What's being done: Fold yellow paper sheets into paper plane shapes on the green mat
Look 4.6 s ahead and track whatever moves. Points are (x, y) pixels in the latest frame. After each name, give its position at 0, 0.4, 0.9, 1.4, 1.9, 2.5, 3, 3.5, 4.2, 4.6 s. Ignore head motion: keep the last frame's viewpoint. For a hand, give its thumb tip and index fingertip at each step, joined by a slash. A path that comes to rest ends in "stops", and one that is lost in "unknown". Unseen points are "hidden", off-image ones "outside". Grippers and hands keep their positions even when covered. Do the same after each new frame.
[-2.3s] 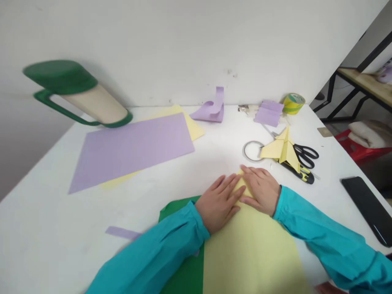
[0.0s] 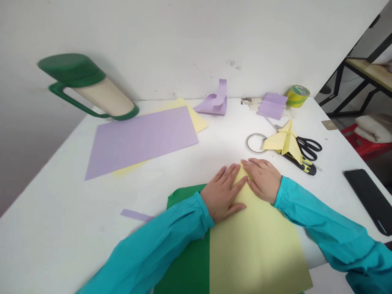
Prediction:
left hand: (245, 208)/(247, 176) (246, 208)/(247, 176) (246, 208)/(247, 178) (245, 208)/(248, 176) (247, 212)/(247, 176) (248, 218)/(247, 178) (248, 219)/(246, 179) (240, 230)/(240, 187) (207, 216)/(217, 208) unknown

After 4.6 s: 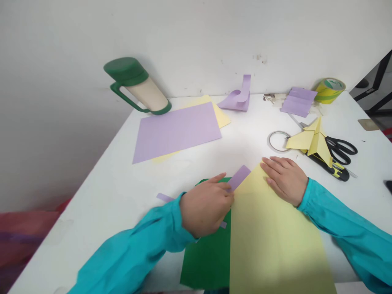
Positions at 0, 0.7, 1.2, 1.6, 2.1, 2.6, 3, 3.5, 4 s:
narrow purple paper strip: (168, 199) (210, 206) (212, 191) (226, 188) (244, 185) (235, 171) (262, 133) (265, 128) (254, 127)
wide purple paper strip: (238, 179) (238, 179) (238, 179) (221, 203) (220, 210) (216, 191) (260, 130) (264, 125) (257, 125)

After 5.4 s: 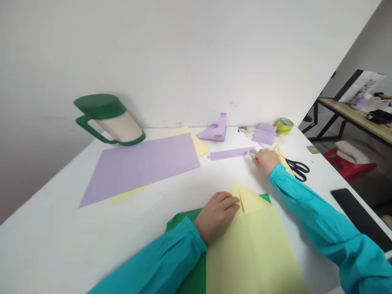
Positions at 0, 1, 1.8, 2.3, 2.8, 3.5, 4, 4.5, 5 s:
yellow paper sheet with folded corners: (251, 249) (248, 249) (244, 250) (243, 248) (242, 244) (243, 241) (244, 242) stops
thin white tape ring: (253, 155) (238, 138) stops
right hand: (254, 159)/(255, 162) (238, 164)/(238, 161) (248, 203)/(242, 192) (247, 204)/(240, 192) (243, 194)/(236, 186) (247, 200)/(242, 184) (246, 201)/(242, 186) (268, 201)/(260, 202) (278, 202)/(271, 206)

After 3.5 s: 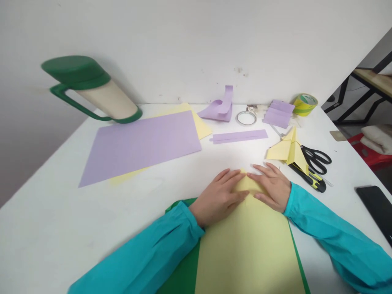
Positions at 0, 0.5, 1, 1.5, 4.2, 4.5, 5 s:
yellow paper sheet with folded corners: (246, 240) (247, 241) (246, 243) (247, 242) (248, 230) (240, 213) (241, 209)
left hand: (242, 197)/(248, 195) (240, 197)/(248, 195) (240, 198)/(247, 195) (240, 197)/(247, 195) (219, 292)/(242, 286) (223, 253)/(240, 241) (222, 237)/(236, 231)
right hand: (254, 193)/(248, 174) (252, 194)/(248, 176) (278, 196)/(268, 196) (290, 198)/(281, 202) (297, 235)/(282, 230) (273, 227)/(257, 221) (271, 214)/(277, 224)

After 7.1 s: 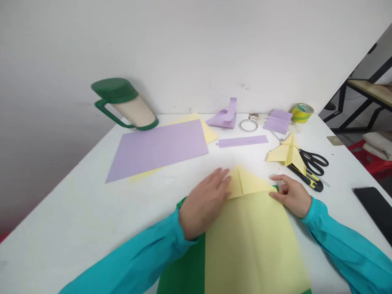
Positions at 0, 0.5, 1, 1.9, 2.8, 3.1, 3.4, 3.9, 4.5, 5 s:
yellow paper sheet with folded corners: (251, 235) (249, 237) (252, 235) (254, 233) (242, 233) (240, 235) (239, 235) (240, 237) stops
left hand: (229, 192)/(231, 176) (246, 199)/(248, 186) (244, 202)/(244, 182) (247, 201)/(244, 174) (247, 201)/(243, 176) (246, 200)/(243, 177) (246, 200)/(242, 177) (246, 200)/(247, 177) (243, 193)/(245, 178) (243, 193)/(244, 178)
right hand: (270, 193)/(270, 181) (263, 185)/(267, 183) (263, 189)/(262, 181) (263, 185)/(261, 178) (260, 202)/(250, 192) (253, 209)/(245, 203) (251, 209)/(244, 202) (260, 209)/(251, 202) (252, 217)/(246, 209) (253, 218)/(245, 208)

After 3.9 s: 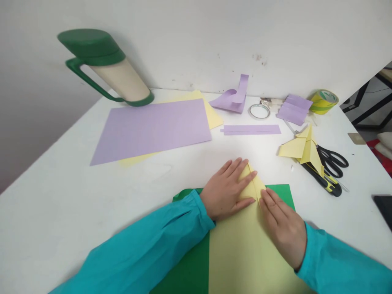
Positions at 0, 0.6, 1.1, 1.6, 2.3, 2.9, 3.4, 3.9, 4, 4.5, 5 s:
left hand: (254, 199)/(256, 173) (251, 191)/(253, 173) (250, 190)/(251, 173) (251, 190)/(251, 173) stops
right hand: (270, 212)/(260, 202) (261, 220)/(253, 208) (261, 221)/(252, 207) (261, 221)/(253, 208) (262, 221)/(252, 208) (261, 221)/(252, 208) (263, 220)/(253, 207) (264, 219)/(254, 211) stops

